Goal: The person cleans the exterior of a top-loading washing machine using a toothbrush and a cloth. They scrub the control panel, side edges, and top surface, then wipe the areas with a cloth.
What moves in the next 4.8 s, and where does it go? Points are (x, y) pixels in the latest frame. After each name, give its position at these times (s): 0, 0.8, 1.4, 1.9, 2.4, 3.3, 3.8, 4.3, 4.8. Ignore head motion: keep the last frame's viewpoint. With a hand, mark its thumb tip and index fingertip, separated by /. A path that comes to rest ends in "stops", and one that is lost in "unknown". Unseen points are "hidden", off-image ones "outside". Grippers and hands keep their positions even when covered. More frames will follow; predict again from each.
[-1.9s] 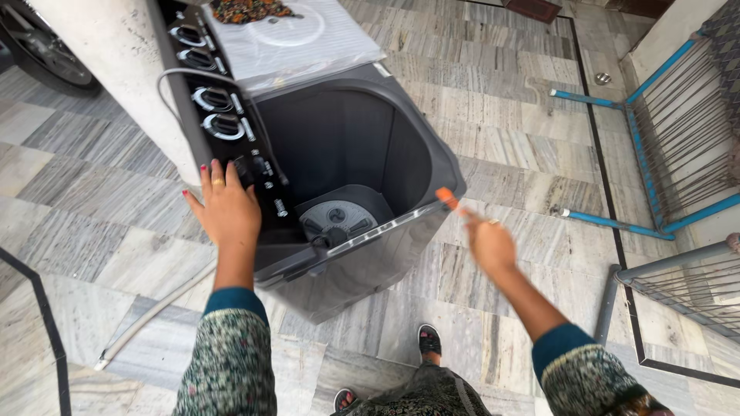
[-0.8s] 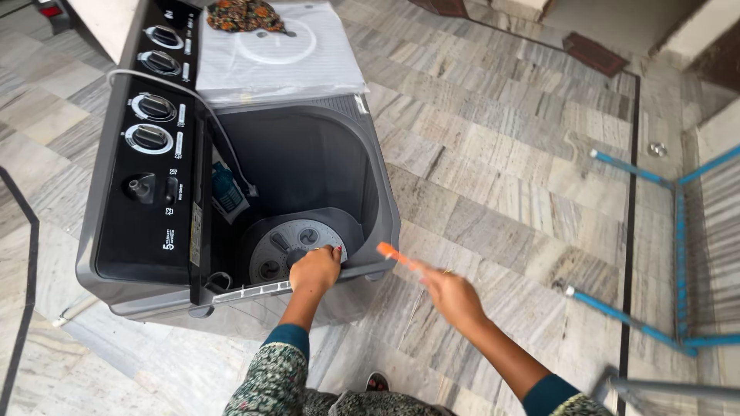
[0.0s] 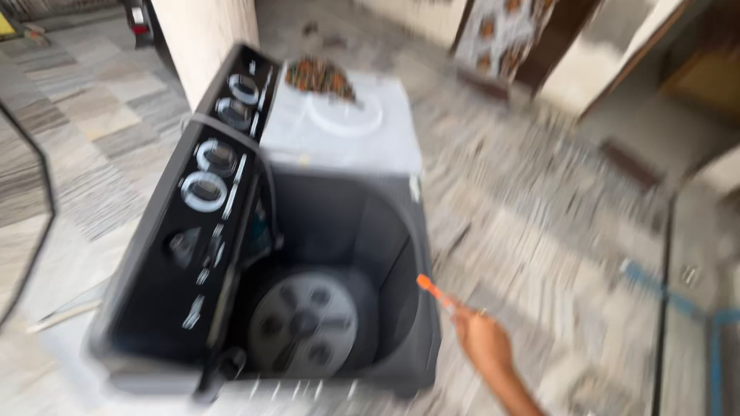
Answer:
orange toothbrush: (446, 303) (432, 257) (426, 175) (432, 190) (435, 207) (432, 205) (428, 202) (422, 190) (420, 191)
left hand: (401, 354)/(493, 334) (364, 306)/(358, 302) (339, 301)/(327, 300) (405, 248)/(392, 252) (430, 236)/(400, 225) (430, 234)/(404, 224) (431, 236)/(404, 226) (433, 242)/(410, 233) (375, 260)/(375, 261)
right hand: (456, 326)/(449, 307) (437, 263)/(430, 256) (436, 183)/(427, 171) (442, 198)/(430, 184) (450, 217)/(435, 205) (441, 219)/(432, 203) (442, 215)/(431, 200) (438, 197)/(421, 187) (434, 182)/(415, 194)

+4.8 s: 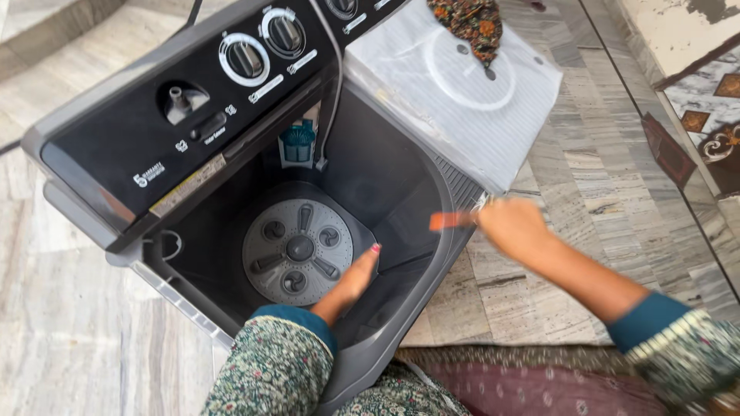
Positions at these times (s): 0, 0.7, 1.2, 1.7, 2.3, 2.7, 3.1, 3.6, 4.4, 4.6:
orange toothbrush: (467, 218) (445, 241) (438, 205) (427, 150) (386, 188) (380, 167) (407, 170) (388, 151) (359, 129) (356, 122)
left hand: (373, 250)/(377, 249) (340, 236)/(351, 238) (336, 234)/(348, 235) (346, 231)/(358, 233) (383, 198)/(398, 200) (382, 164)/(393, 163) (404, 160)/(415, 174) (385, 144)/(397, 158) (356, 121)/(373, 132) (352, 112)/(370, 126)
right hand: (489, 220)/(459, 216) (454, 235)/(448, 240) (435, 211)/(452, 197) (447, 155)/(427, 152) (395, 198)/(400, 181) (418, 123)/(425, 89) (399, 112)/(406, 72) stops

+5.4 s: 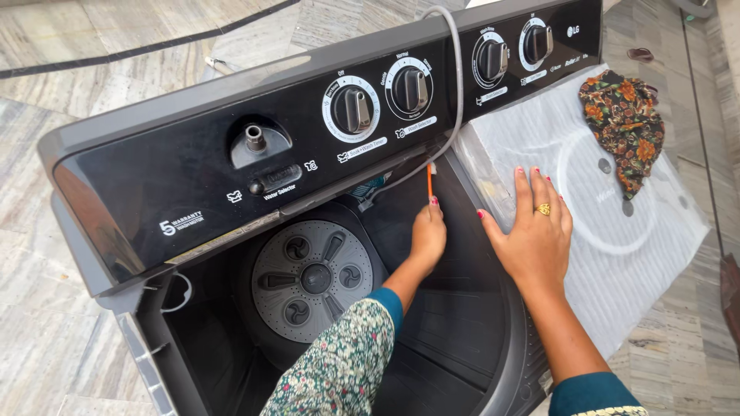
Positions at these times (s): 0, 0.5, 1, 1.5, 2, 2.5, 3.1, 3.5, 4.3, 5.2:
orange toothbrush: (432, 202) (455, 245) (485, 324) (451, 389) (440, 402) (441, 246) (398, 246) (354, 222) (306, 220) (348, 205)
left hand: (433, 196)/(444, 216) (453, 251)/(456, 271) (481, 324)/(477, 345) (445, 387)/(432, 398) (442, 404)/(412, 413) (444, 264)/(436, 261) (404, 256)/(416, 254) (350, 242)/(347, 209) (200, 110)/(163, 63) (201, 109)/(166, 66)
right hand: (482, 213)/(522, 170) (485, 213)/(524, 170) (486, 211)/(521, 168) (488, 212)/(523, 169) (487, 208)/(519, 167) (495, 207)/(524, 167) (454, 246)/(452, 231) (342, 244)/(341, 228) (300, 240)/(311, 245) (332, 217)/(328, 227)

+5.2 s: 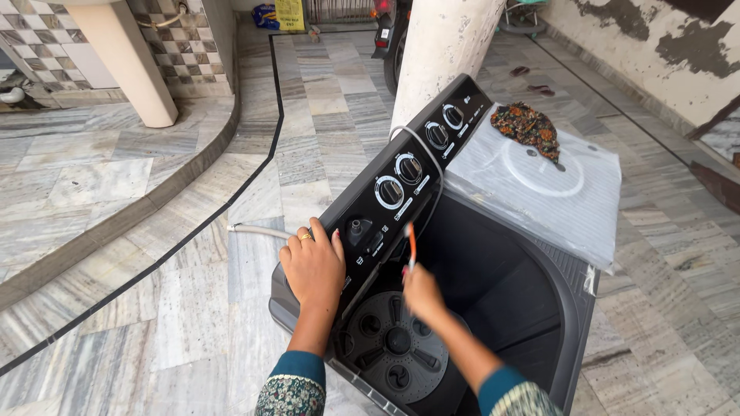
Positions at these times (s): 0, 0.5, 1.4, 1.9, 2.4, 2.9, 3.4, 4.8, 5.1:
orange toothbrush: (412, 257) (422, 232) (432, 213) (414, 220) (384, 225) (394, 232) (365, 231) (414, 221) (544, 187)
left hand: (335, 232)/(309, 221) (335, 232)/(310, 220) (334, 230)/(309, 219) (337, 231)/(311, 220) (336, 229)/(309, 218) (334, 229)/(309, 218) (334, 225)/(306, 210) (331, 228)/(309, 216) (335, 235)/(319, 234)
right hand: (406, 269)/(406, 279) (413, 253)/(414, 258) (428, 226)/(425, 230) (413, 236)/(412, 241) (387, 245)/(396, 245) (403, 249)/(410, 248) (392, 238)/(395, 233) (431, 235)/(433, 231) (545, 208)/(553, 209)

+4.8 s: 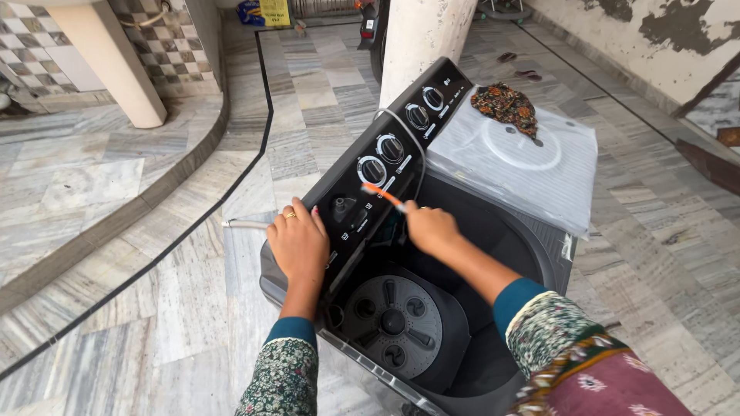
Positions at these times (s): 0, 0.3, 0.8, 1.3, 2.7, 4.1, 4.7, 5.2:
orange toothbrush: (397, 202) (525, 166) (600, 212) (600, 225) (543, 120) stops
dark floral cloth: (505, 107) (505, 107) (505, 107) (505, 107) (505, 107) (457, 91) (478, 83) (447, 75)
left hand: (314, 209)/(293, 198) (319, 216)/(304, 216) (400, 228)/(372, 214) (544, 200)/(523, 180) (502, 117)/(489, 108) (491, 116)/(473, 111) (448, 82)/(435, 81) (426, 89)/(415, 79)
right hand: (412, 215)/(415, 212) (522, 187)/(530, 188) (590, 220)/(587, 223) (606, 230)/(601, 230) (538, 129)/(535, 131) (470, 115)/(459, 111) (466, 64)/(459, 55) (438, 75)/(432, 61)

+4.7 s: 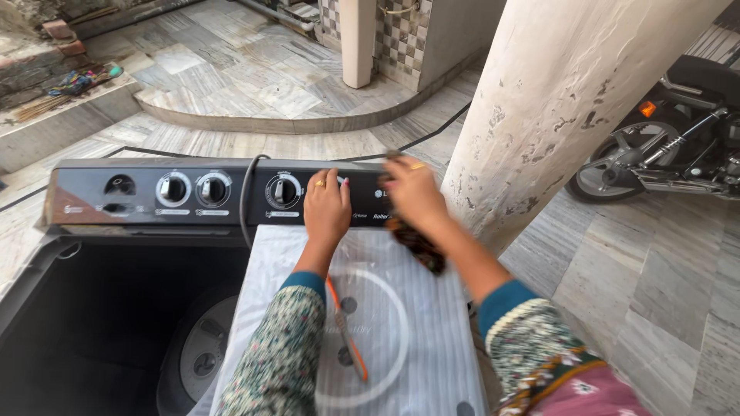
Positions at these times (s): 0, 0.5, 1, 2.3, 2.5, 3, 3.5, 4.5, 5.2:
dark floral cloth: (409, 220) (409, 187) (431, 212) (418, 213) (426, 242) (427, 169) (394, 188) stops
left hand: (345, 181)/(334, 168) (333, 170)/(326, 151) (332, 169)/(322, 150) (333, 173)/(325, 156) (334, 174)/(325, 157) (335, 184)/(331, 161) (334, 185)/(337, 164) stops
right hand: (388, 181)/(386, 164) (373, 170)/(378, 151) (424, 182)/(434, 178) (409, 201)/(417, 190) (418, 232)/(425, 221) (438, 153)/(443, 117) (372, 208)/(377, 176) (383, 213)/(384, 180) (380, 213)/(383, 180)

